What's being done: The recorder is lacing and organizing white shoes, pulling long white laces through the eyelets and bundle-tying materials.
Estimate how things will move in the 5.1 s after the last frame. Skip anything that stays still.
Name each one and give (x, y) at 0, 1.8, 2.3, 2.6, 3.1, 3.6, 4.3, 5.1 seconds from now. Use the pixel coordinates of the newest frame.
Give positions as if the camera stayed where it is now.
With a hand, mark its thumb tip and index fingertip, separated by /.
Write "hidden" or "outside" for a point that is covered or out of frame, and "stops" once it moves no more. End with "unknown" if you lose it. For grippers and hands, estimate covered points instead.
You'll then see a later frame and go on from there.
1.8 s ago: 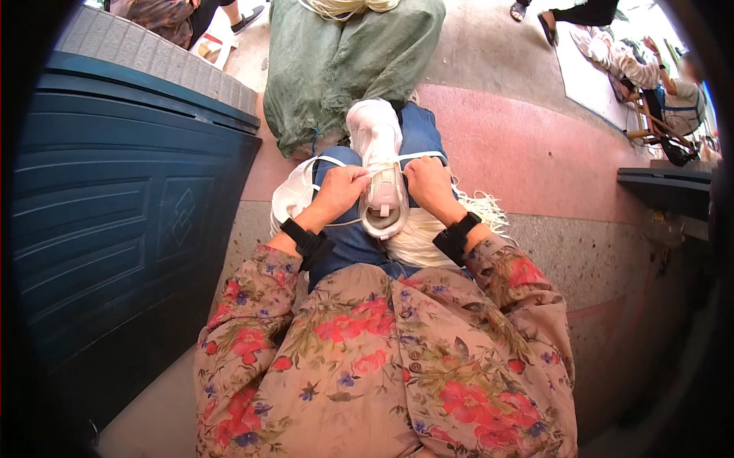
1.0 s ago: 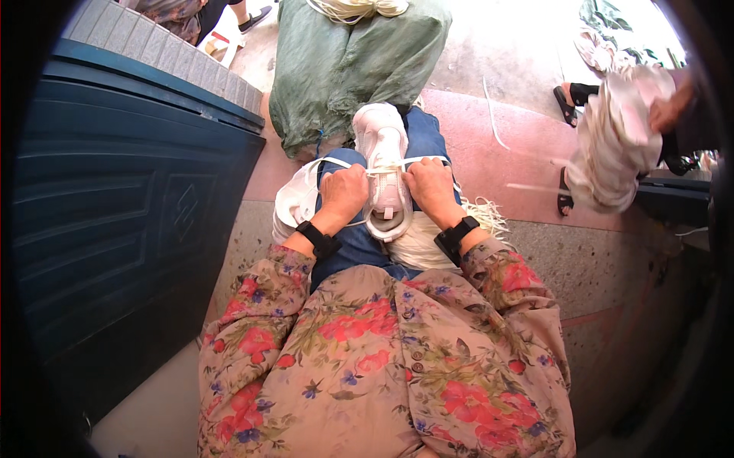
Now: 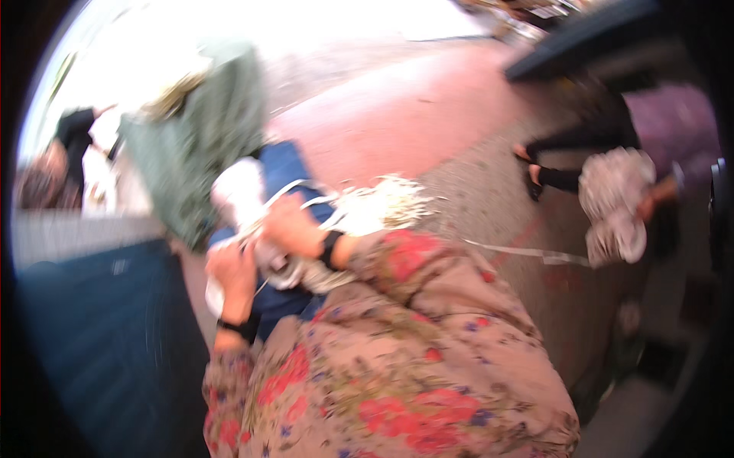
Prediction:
white and pink shoe upper: (252, 215) (260, 231) (259, 227) (259, 225) (256, 229) (260, 228) stops
white shoelace: (255, 227) (304, 190) (264, 222) (268, 218) (260, 225) (263, 222) stops
left hand: (252, 245)/(241, 247) (281, 207)/(274, 208) (260, 236)/(257, 236) (258, 244)/(254, 240) (239, 212)/(239, 207) (256, 244)/(255, 246) (261, 239)/(262, 239) (259, 241)/(256, 243)

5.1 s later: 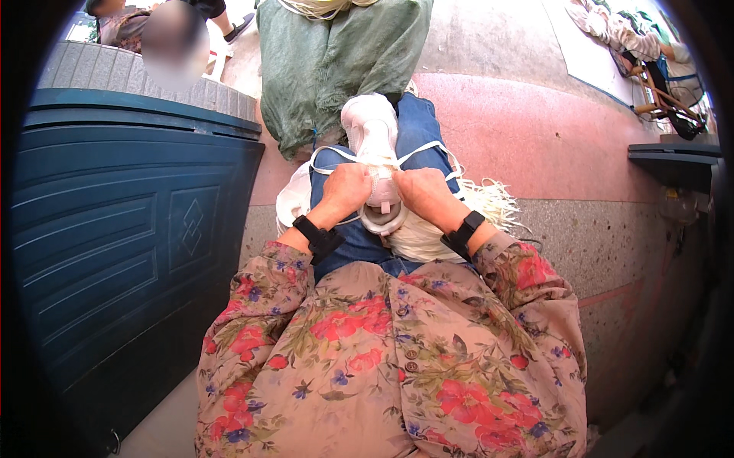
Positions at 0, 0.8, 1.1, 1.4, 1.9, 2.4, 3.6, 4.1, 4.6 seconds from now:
white shoelace: (384, 164) (390, 164) (389, 162) (390, 162) (380, 160) (387, 164) (372, 163) (366, 168) (374, 167)
left hand: (367, 177)/(362, 178) (377, 177)/(380, 169) (371, 171)/(371, 158) (377, 172)/(376, 149) (382, 168)/(370, 149) (403, 114)/(401, 126) (361, 184)/(361, 177) (308, 163)/(312, 167) (281, 165)/(278, 156)
right hand: (405, 186)/(407, 187) (397, 177)/(398, 174) (403, 174)/(401, 175) (403, 171)/(400, 170) (390, 170)/(392, 172) (425, 142)/(416, 144) (385, 165)/(384, 161) (376, 170)/(381, 169) (454, 132)/(441, 131)

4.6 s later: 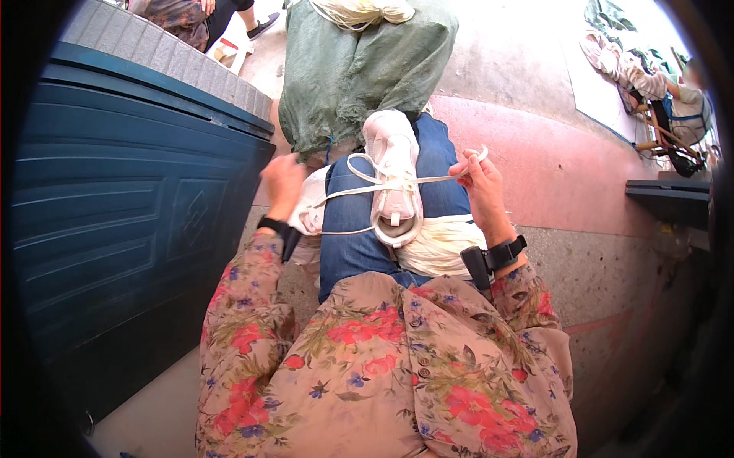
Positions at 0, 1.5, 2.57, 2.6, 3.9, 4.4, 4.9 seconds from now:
left hand: (299, 166)/(296, 157) (349, 162)/(350, 158) (341, 189)/(334, 197) (340, 188)/(333, 197) (306, 155)/(306, 152) (372, 190)/(371, 192) (388, 194)/(376, 185)
right hand: (474, 157)/(462, 154) (535, 164)/(525, 159) (608, 177)/(603, 177) (608, 176)/(603, 175) (419, 192)/(422, 194) stops

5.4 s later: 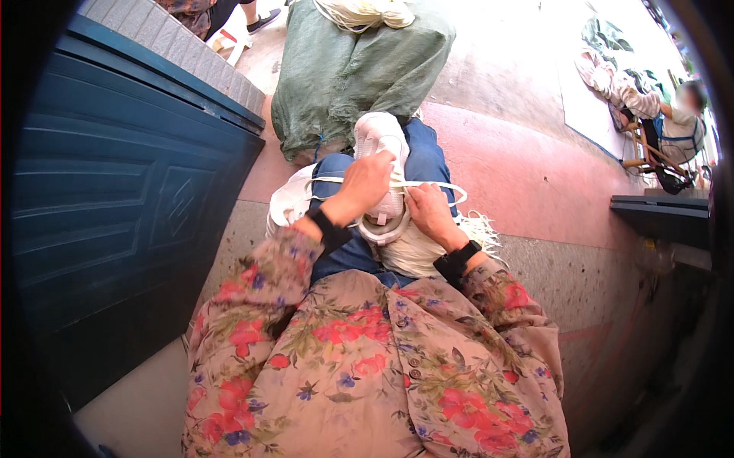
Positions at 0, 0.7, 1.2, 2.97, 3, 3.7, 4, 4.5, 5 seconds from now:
white shoelace: (400, 183) (392, 174) (412, 186) (421, 146) (424, 150) (384, 186) stops
left hand: (392, 168)/(390, 159) (410, 141)/(404, 131) (393, 158)/(393, 144) (406, 198)/(415, 196) (404, 193)/(412, 195) (357, 198)/(360, 200) (352, 197)/(351, 200) (356, 195)/(353, 195) (370, 197)/(362, 202)
right hand: (409, 200)/(410, 196) (401, 194)/(403, 192) (591, 118)/(563, 112) (518, 89)/(501, 81) (516, 85)/(499, 78) (414, 204)/(413, 205) (412, 201)/(412, 204) (403, 206)/(402, 201) (403, 202)/(406, 201)

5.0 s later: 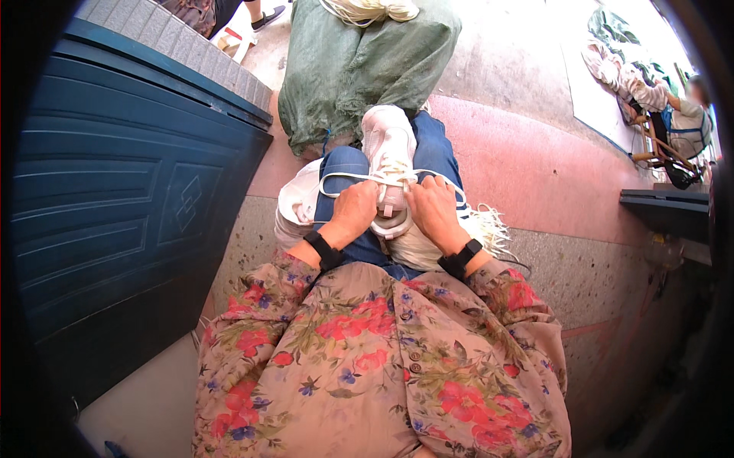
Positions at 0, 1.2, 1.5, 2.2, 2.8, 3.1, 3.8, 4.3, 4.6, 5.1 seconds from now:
white and pink shoe upper: (390, 171) (377, 153) (377, 153) (377, 153) (377, 153) (377, 153) hidden hidden hidden hidden
white and pink shoe upper: (298, 196) (298, 196) (311, 191) (270, 154) (374, 208) (349, 220) (400, 180) (395, 187) (394, 185) (386, 180)
white shoelace: hidden hidden hidden (451, 195) (438, 154) (432, 154) (472, 146) (530, 208) (426, 242) (465, 206)
left hand: (378, 189)/(371, 195) (319, 133)/(316, 125) (304, 188)/(300, 185) (223, 141)/(218, 154) (374, 207)/(364, 203) (316, 202)/(321, 202) (373, 233)/(379, 219) (370, 233)/(379, 223) (373, 233)/(382, 213) (381, 231)/(399, 215)
right hand: (411, 195)/(414, 194) (453, 171)/(453, 169) (442, 220)/(441, 218) (499, 162)/(492, 145) (405, 164)/(395, 156) (401, 164)/(394, 151) (449, 148)/(442, 131) (504, 188)/(491, 193) (422, 218)/(412, 226) (444, 200)/(439, 195)

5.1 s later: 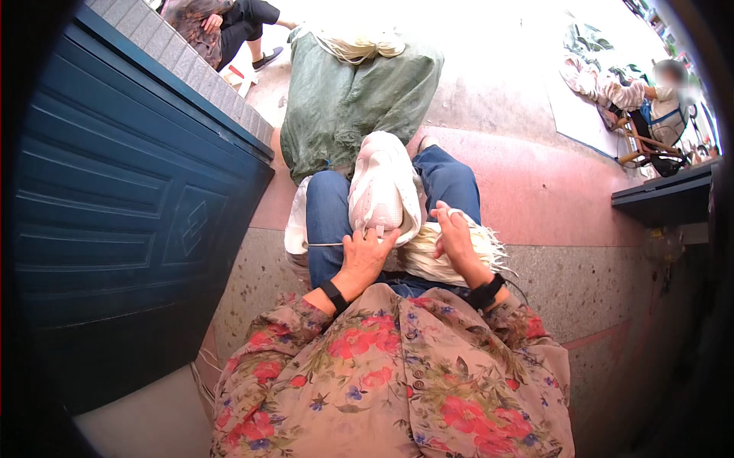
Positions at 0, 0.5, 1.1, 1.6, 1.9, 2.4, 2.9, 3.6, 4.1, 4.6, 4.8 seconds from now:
white shoelace: (459, 214) (436, 198) (416, 206) (430, 192) (407, 201) (402, 211) (392, 178) (387, 175) (391, 154) (385, 173) (386, 178)
left hand: (382, 244)/(397, 228) (380, 226)/(385, 211) (392, 214)/(397, 213) (406, 210)/(408, 215) (386, 178)/(378, 171) (387, 178)/(382, 178) (386, 176)/(381, 177) (375, 173)/(373, 173) (84, 219)/(86, 213) (339, 174)/(340, 169) (369, 188)/(371, 190)
right hand: (439, 209)/(434, 208) (411, 201)/(415, 194) (389, 249)/(389, 245) (464, 127)/(448, 128) (415, 166)/(411, 166) (403, 178)/(402, 180) (400, 174)/(399, 178) (395, 178)/(395, 162) (638, 180)/(634, 170) (436, 184)/(433, 182) (407, 191)/(405, 192)

